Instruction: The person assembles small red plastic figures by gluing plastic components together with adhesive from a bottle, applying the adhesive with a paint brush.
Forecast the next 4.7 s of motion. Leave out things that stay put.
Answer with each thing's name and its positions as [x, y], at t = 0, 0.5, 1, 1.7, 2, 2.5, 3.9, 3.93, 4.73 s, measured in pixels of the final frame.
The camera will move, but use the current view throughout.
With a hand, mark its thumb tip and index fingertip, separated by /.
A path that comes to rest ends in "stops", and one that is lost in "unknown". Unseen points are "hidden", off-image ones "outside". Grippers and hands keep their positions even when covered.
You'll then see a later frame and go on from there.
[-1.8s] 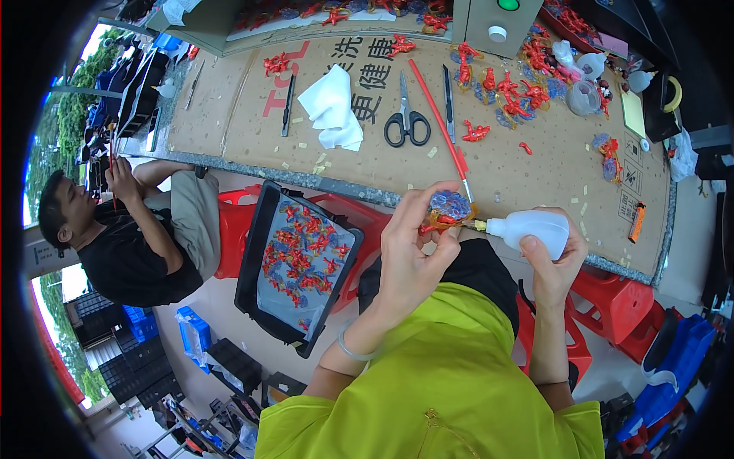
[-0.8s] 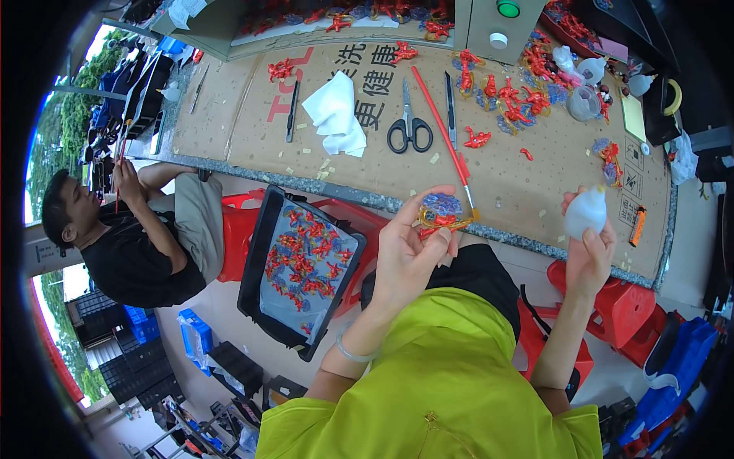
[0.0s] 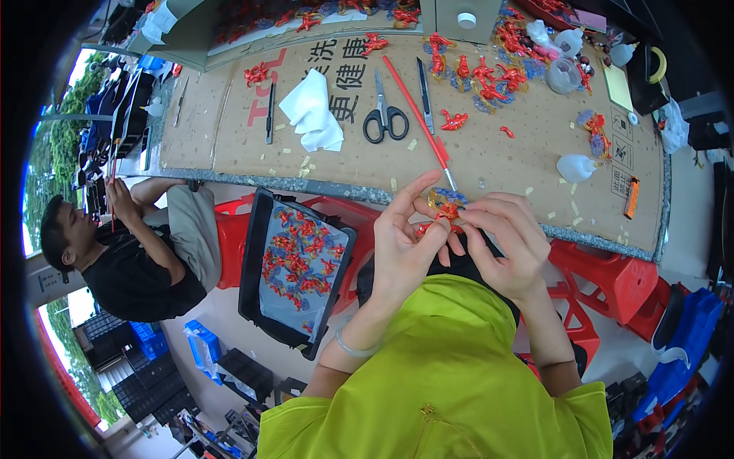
red figure with amber and blue base: [444, 211] [444, 209] [446, 210] [448, 217] [448, 211] [443, 216] [425, 213] [425, 213] [410, 216]
left hand: [444, 222]/[437, 176] [445, 223]/[443, 185] [446, 224]/[447, 188] [440, 232]/[449, 194] [441, 223]/[448, 187] [434, 222]/[442, 190] [418, 213]/[427, 185] [418, 212]/[426, 185] [411, 211]/[419, 182]
right hand: [479, 224]/[479, 214] [468, 223]/[470, 211] [469, 223]/[470, 212] [470, 233]/[469, 219] [468, 227]/[466, 213] [458, 226]/[447, 218] [443, 220]/[429, 214] [443, 220]/[429, 213] [418, 222]/[401, 212]

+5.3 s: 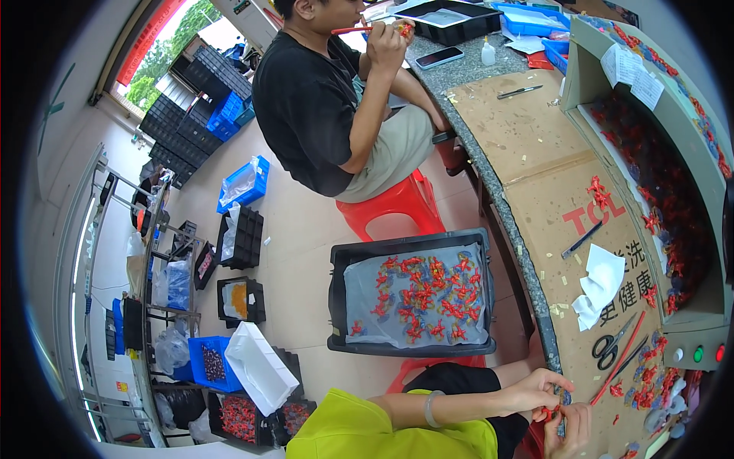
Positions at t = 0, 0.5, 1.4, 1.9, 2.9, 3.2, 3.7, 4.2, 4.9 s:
red figure with amber and blue base: [556, 404] [554, 404] [561, 404] [559, 415] [561, 415] [557, 421] [557, 422] [566, 425] [577, 425]
left hand: [556, 404]/[571, 391] [556, 401]/[571, 388] [561, 404]/[575, 389] [561, 412]/[576, 399] [563, 413]/[577, 400] [558, 420]/[573, 407] [547, 429]/[573, 410] [552, 432]/[579, 413] [568, 424]/[593, 401]
right hand: [558, 415]/[566, 405] [561, 410]/[566, 401] [564, 418]/[572, 409] [562, 426]/[571, 418] [565, 428]/[572, 421] [561, 433]/[568, 428] [551, 438]/[564, 433] [558, 445]/[568, 442] [572, 445]/[593, 428]

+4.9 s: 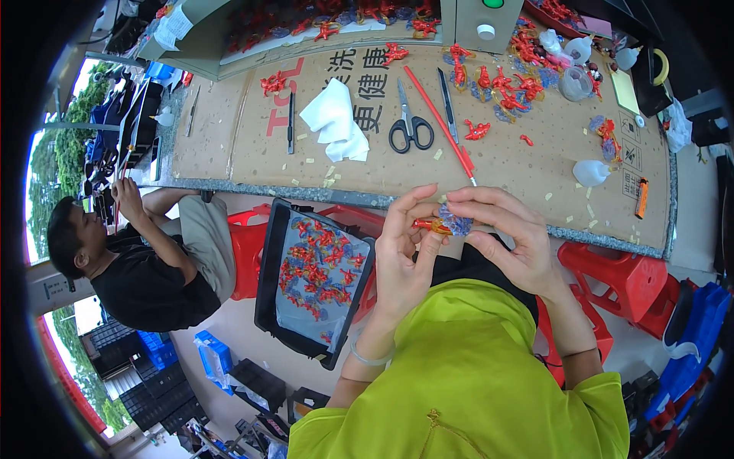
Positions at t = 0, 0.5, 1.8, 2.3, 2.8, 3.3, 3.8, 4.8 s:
red figure with amber and blue base: [445, 223] [454, 230] [452, 240] [450, 237] [458, 235] [440, 254] [411, 245] [409, 236]
left hand: [442, 230]/[429, 188] [447, 242]/[442, 190] [446, 230]/[449, 201] [434, 219]/[445, 195] [439, 233]/[443, 213] [427, 242]/[426, 240] [396, 255]/[388, 228] [391, 231]/[391, 225]
right hand: [474, 237]/[456, 207] [472, 236]/[450, 202] [463, 256]/[452, 211] [467, 247]/[461, 223] [475, 244]/[464, 212] [555, 246]/[547, 232] [664, 88]/[665, 96] [665, 99]/[665, 98]

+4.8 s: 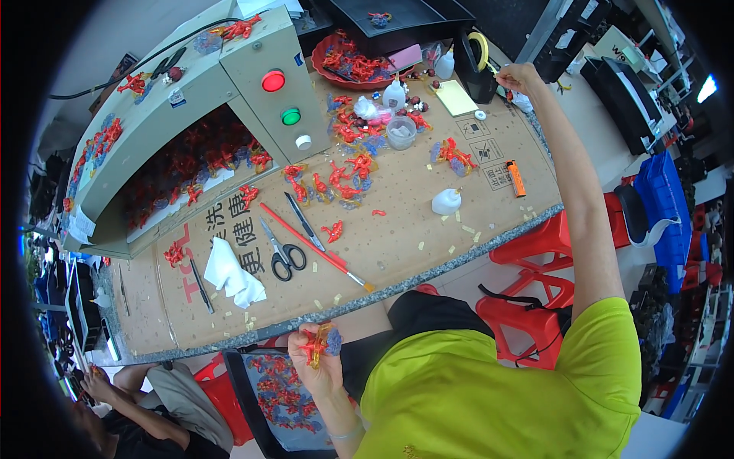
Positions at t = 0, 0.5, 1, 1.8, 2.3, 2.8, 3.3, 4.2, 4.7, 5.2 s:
red figure with amber and blue base: [321, 343] [320, 335] [344, 302] [337, 317] [346, 312] [347, 307] [345, 306] [333, 306] [306, 323] [316, 324]
small piece of yellow tape: [493, 70] [496, 71] [467, 214] [342, 311] [347, 311] [339, 307] [323, 287] [328, 274] [298, 283] [291, 279]
left hand: [305, 347]/[305, 342] [306, 338]/[304, 331] [325, 307]/[328, 303] [322, 311]/[332, 306] [319, 307]/[333, 292] [320, 307]/[334, 290] [319, 309]/[333, 291] [324, 319]/[321, 315] [303, 339]/[293, 332] [338, 331]/[330, 313]
right hand: [497, 73]/[497, 72] [503, 77]/[508, 82] [463, 210]/[456, 170] [357, 299]/[340, 294] [352, 298]/[343, 288] [351, 295]/[335, 291] [333, 279]/[320, 266] [347, 295]/[341, 258] [318, 310]/[311, 270] [322, 322]/[299, 274]

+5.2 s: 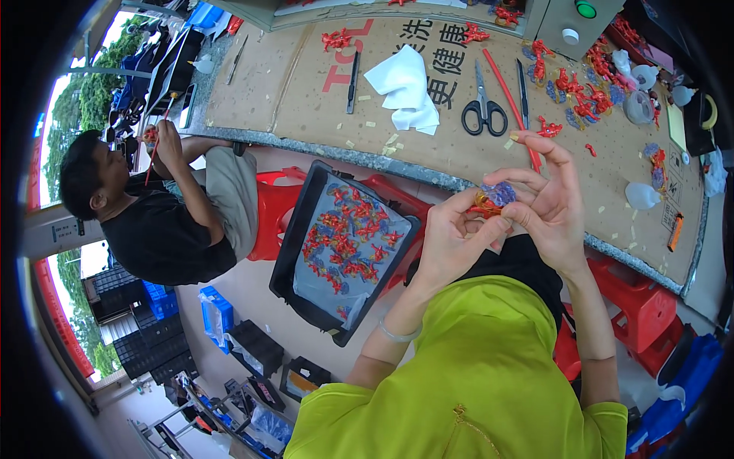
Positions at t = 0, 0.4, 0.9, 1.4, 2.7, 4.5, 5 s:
red figure with amber and blue base: [493, 200] [481, 193] [490, 197] [489, 187] [496, 198] [504, 215] [505, 220]
small piece of yellow tape: [515, 137] [512, 170] [506, 209] [503, 196] [508, 200] hidden [509, 217]
left hand: [504, 223]/[506, 200] [494, 208]/[496, 196] [488, 207]/[487, 195] [486, 200]/[480, 187] [502, 206]/[500, 200] [510, 225]/[512, 219] [509, 231]/[508, 224]
right hand: [509, 204]/[530, 138] [541, 198]/[560, 145] [517, 201]/[539, 166] [518, 197]/[541, 174] [518, 197]/[544, 161] [540, 228]/[524, 208] [543, 220]/[536, 178]

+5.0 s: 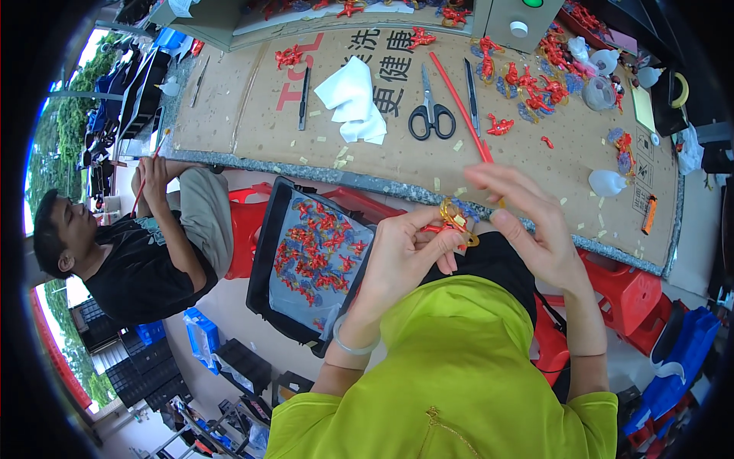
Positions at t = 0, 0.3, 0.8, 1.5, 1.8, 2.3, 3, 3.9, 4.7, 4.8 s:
red figure with amber and blue base: [455, 223] [455, 243] [450, 239] [460, 251] [460, 251] [465, 256] [453, 216] [440, 222] [420, 206] [410, 210]
small piece of yellow tape: [459, 219] [458, 237] [459, 227] [461, 247] [464, 247] [467, 253] [453, 224] [441, 231] [422, 214] [414, 217]
left hand: [459, 233]/[459, 226] [451, 232]/[436, 214] [449, 208]/[444, 203] [463, 218]/[456, 214] [463, 218]/[457, 216] [469, 225]/[463, 224] [440, 199]/[422, 190] [427, 202]/[421, 190] [406, 197]/[401, 191] [397, 200]/[393, 194]
right hand: [492, 220]/[479, 179] [475, 257]/[463, 210] [464, 254]/[466, 235] [473, 258]/[474, 240] [476, 261]/[474, 242] [488, 265]/[484, 246] [520, 212]/[511, 209] [523, 210]/[512, 205] [485, 211]/[485, 184] [488, 212]/[487, 186]

